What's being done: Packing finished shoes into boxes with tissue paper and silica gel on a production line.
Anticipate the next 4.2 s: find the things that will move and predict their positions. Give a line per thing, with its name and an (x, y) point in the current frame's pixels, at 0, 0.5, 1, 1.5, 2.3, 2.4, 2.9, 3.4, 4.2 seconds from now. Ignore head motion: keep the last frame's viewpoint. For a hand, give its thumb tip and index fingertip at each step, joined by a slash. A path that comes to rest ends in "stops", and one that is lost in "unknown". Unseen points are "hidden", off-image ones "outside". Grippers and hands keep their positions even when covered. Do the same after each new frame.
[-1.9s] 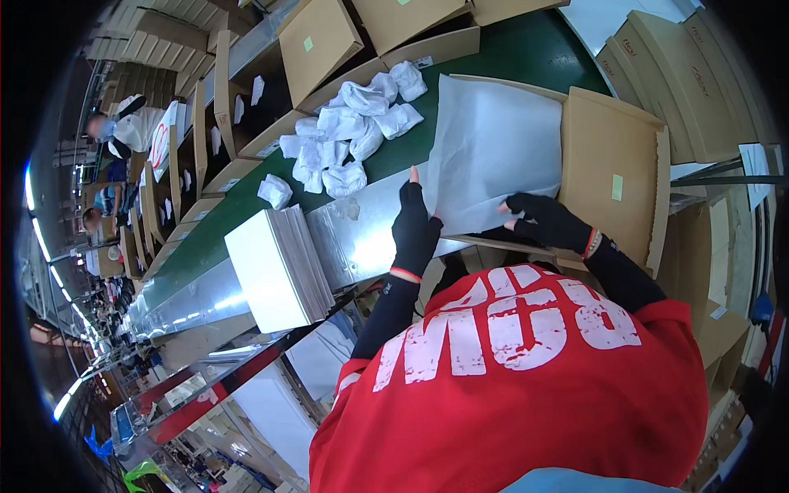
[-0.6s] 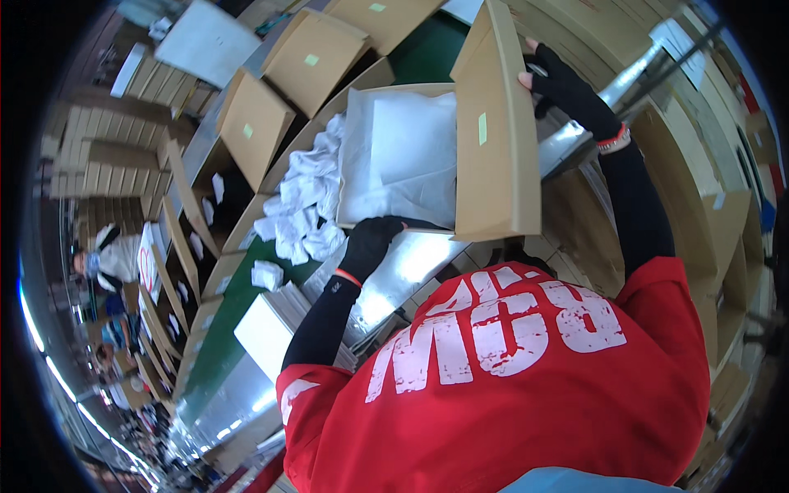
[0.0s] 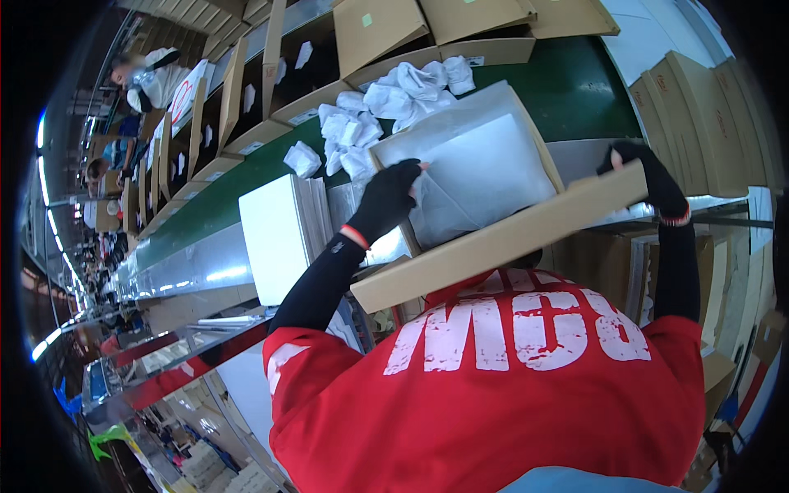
brown cardboard shoebox: (475, 203) (502, 230) (499, 206) (501, 210) (544, 205) (558, 204) (715, 117) (738, 134) (738, 134)
white tissue paper sheet: (469, 170) (504, 208) hidden hidden hidden hidden hidden hidden hidden
left hand: (409, 193)/(424, 164) (481, 185)/(479, 158) (430, 138)/(431, 131) (444, 148)/(439, 147) (472, 239)/(488, 199) (485, 238)/(498, 200) (712, 182)/(705, 128) (539, 223)/(522, 175) (454, 145)/(422, 116)
right hand: (616, 198)/(614, 164) (628, 290)/(646, 275) (576, 147)/(576, 137) (594, 217)/(580, 216) (588, 253)/(571, 241) (605, 256)/(588, 244) (750, 223)/(764, 224) (733, 205)/(753, 204) (461, 97)/(476, 84)

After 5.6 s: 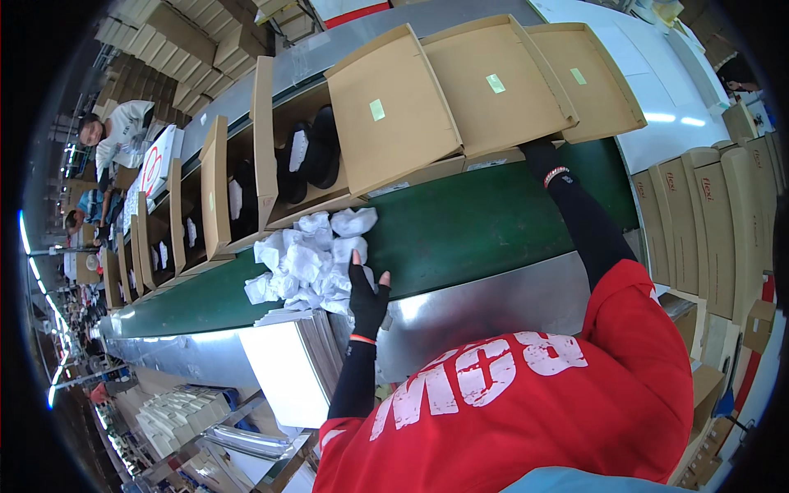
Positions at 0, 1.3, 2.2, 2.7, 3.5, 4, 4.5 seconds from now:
brown cardboard shoebox: (573, 96) (591, 300) (592, 338) (519, 483) stops
pile of white paper wads: (311, 261) (310, 241) stops
black ankle boot: hidden (512, 269) (368, 370) (346, 342) stops
black ankle boot: hidden (556, 285) (424, 377) (386, 334) stops
left hand: (386, 275)/(354, 252) (572, 305)/(549, 283) (421, 411)/(384, 400) (324, 485)/(325, 474) (277, 492)/(279, 488) outside outside
right hand: (525, 156)/(518, 137) (534, 351)/(527, 344) (542, 368)/(536, 358) (487, 421)/(484, 414) outside outside/(310, 490) outside/(394, 485)

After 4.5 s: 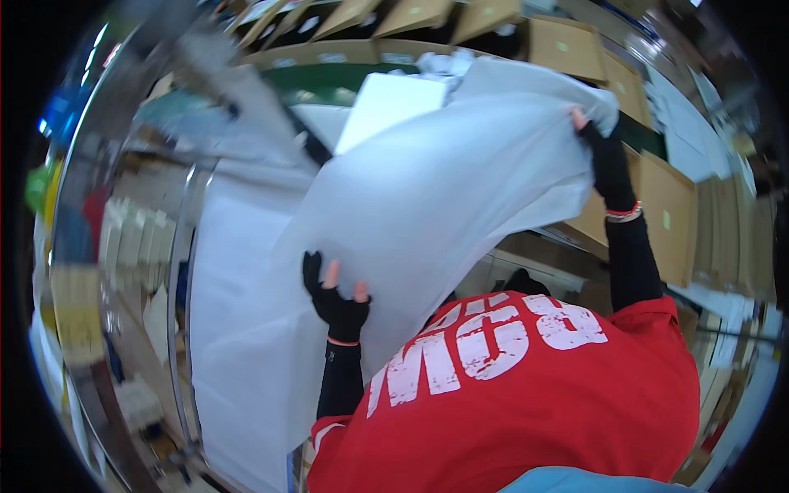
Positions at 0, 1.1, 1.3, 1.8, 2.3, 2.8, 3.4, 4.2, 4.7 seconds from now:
black ankle boot: (468, 129) (468, 129) (468, 129) (468, 129) (468, 129) (468, 129) (468, 129) (511, 99) (585, 161)
white tissue paper sheet: (425, 203) (616, 184) (627, 164) (595, 178) (590, 164) (589, 167) (587, 177) (603, 138) (616, 180)
left hand: (363, 279)/(332, 260) (502, 126)/(496, 109) (502, 111)/(492, 95) (532, 173)/(525, 142) (543, 173)/(540, 146) (547, 176)/(535, 159) (509, 141)/(500, 116) (510, 56)/(503, 71) (547, 160)/(540, 146)
right hand: (577, 115)/(577, 107) (717, 244)/(721, 255) (716, 214)/(733, 225) (633, 188)/(643, 175) (570, 113)/(573, 112) (583, 180)/(585, 137) (567, 187)/(573, 149) (575, 140)/(561, 115) (596, 159)/(577, 161)

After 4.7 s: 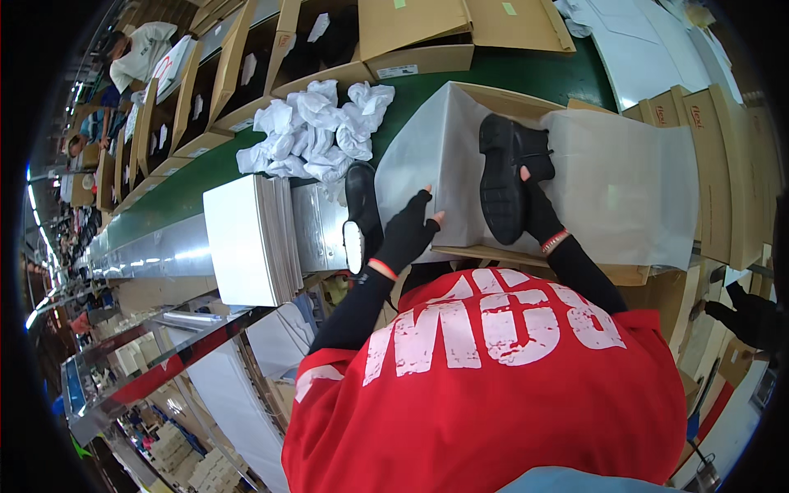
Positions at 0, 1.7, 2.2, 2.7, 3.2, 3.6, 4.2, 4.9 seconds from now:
black ankle boot: (510, 173) (486, 150) (486, 150) (486, 150) (486, 150) (512, 161) (602, 185) (602, 185)
white tissue paper sheet: (567, 185) (585, 186) stops
crumpled white paper wad: hidden (472, 188) (556, 307) (576, 271) (540, 249) (501, 256) (479, 247) (495, 253)
left hand: (440, 217)/(428, 190) (433, 190)/(435, 164) (446, 287)/(480, 263) (519, 234)/(525, 208) (506, 260)/(508, 216) (470, 261)/(483, 230) (454, 242)/(465, 223) (420, 209)/(397, 183)
right hand: (525, 170)/(500, 172) (488, 227)/(487, 165) (534, 311)/(530, 281) (541, 279)/(546, 255) (519, 269)/(515, 230) (509, 210)/(494, 170) (514, 203)/(506, 160) (507, 227)/(517, 181)

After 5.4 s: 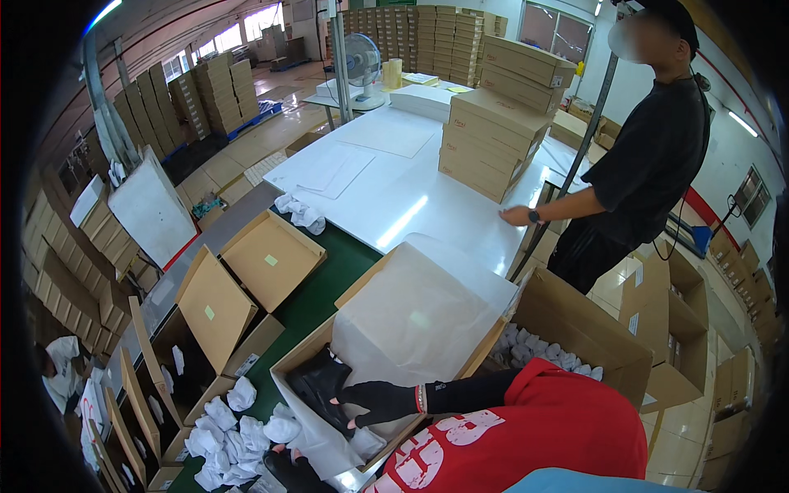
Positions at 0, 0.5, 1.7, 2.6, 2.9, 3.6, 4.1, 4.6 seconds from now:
white tissue paper sheet: (413, 318) (386, 340) (380, 348) (395, 337) (416, 323) stops
white cardboard divider sheet: outside outside outside outside outside outside (331, 409) (351, 390)
left hand: (300, 455)/(278, 446) (380, 431)/(363, 411) (386, 450)/(349, 433) (386, 444)/(374, 434) (248, 490)/(240, 487) outside (313, 408)/(287, 397) (340, 395)/(311, 381)
right hand: (354, 428)/(332, 397) (332, 421)/(316, 388) (335, 355)/(337, 323) (385, 395)/(342, 363) (382, 436)/(332, 410) outside/(292, 473) (418, 418)/(411, 384) (428, 391)/(412, 363)

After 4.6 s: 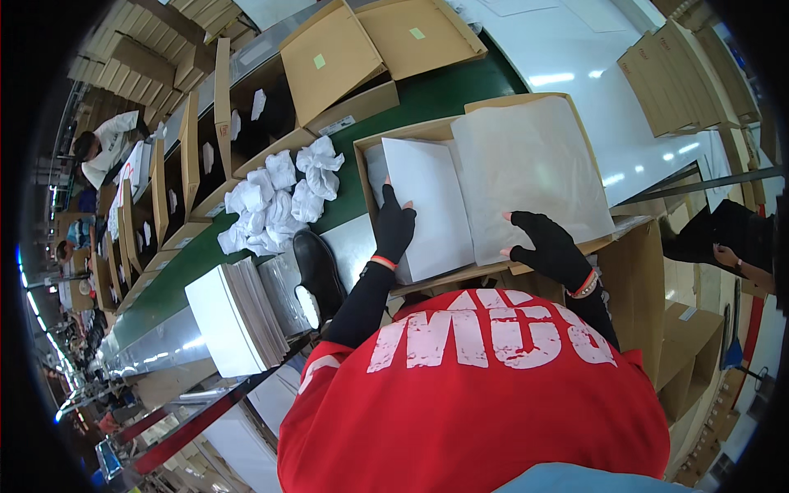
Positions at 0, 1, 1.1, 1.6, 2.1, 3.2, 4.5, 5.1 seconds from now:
black ankle boot: (318, 279) (350, 267) (387, 246) (475, 222) stops
crumpled white paper wad: hidden hidden hidden hidden (322, 152) (477, 225) (434, 148) (441, 148)
left hand: (411, 205)/(388, 177) (341, 282)/(330, 238) (378, 266)/(367, 215) (411, 197)/(393, 171) (324, 170)/(307, 147) (479, 262)/(473, 227) (435, 161)/(428, 139) (438, 160)/(435, 135)
right hand: (508, 256)/(511, 217) (530, 220)/(551, 187) (531, 219)/(552, 187) (541, 241)/(566, 212) (505, 262)/(527, 226) (484, 226)/(461, 222) (551, 219)/(571, 206) (551, 221)/(558, 222)

